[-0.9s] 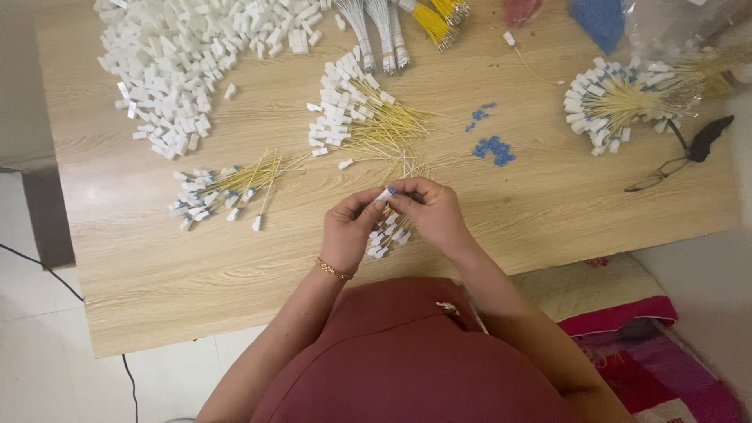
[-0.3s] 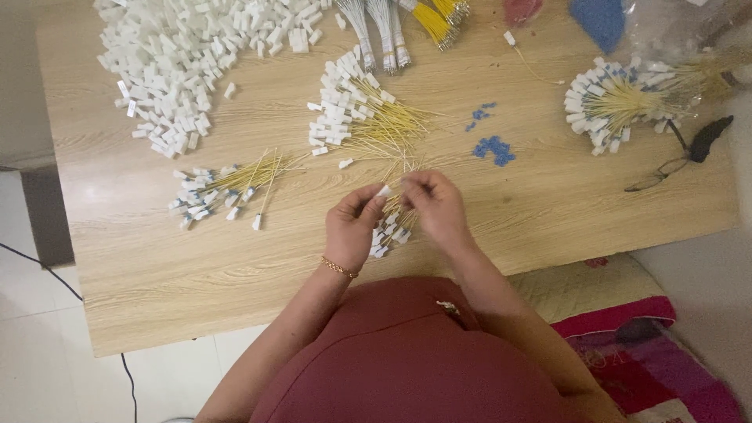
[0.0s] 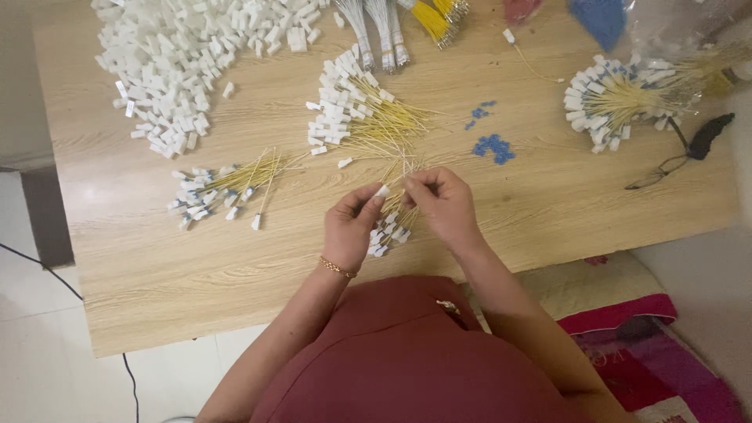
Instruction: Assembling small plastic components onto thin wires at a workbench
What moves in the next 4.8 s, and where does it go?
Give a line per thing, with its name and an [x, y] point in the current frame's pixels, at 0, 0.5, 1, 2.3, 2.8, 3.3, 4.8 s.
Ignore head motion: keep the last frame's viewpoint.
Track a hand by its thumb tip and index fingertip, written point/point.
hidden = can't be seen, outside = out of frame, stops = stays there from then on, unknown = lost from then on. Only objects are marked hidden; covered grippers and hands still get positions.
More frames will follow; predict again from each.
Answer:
yellow wire with white connector: [344, 162] [344, 162] [344, 162] [341, 184] [336, 192] [342, 195] [370, 203]
left hand: [382, 198]/[379, 186] [386, 206]/[385, 192] [384, 201]/[384, 190] [346, 186]/[345, 180] [335, 197]/[330, 185] [344, 201]/[339, 189] [365, 204]/[365, 197]
right hand: [405, 181]/[409, 179] [397, 189]/[400, 191] [388, 205]/[388, 193] [481, 170]/[484, 164] [468, 160]/[473, 159] [480, 176]/[482, 168] [417, 208]/[415, 198]

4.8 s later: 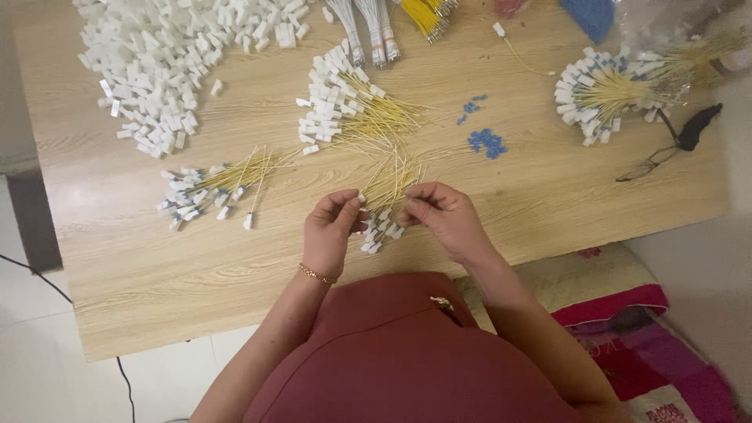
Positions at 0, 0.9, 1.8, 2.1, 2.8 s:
yellow wire with white connector: [361, 200] [381, 203] [381, 200] [380, 202] hidden
left hand: [357, 201]/[357, 194] [384, 210]/[382, 195] [377, 204]/[375, 193] [377, 205]/[377, 195] [401, 221]/[363, 174]
right hand: [409, 204]/[407, 193] [388, 198]/[389, 194] [386, 214]/[384, 191] [385, 218]/[381, 193] [402, 233]/[389, 232]

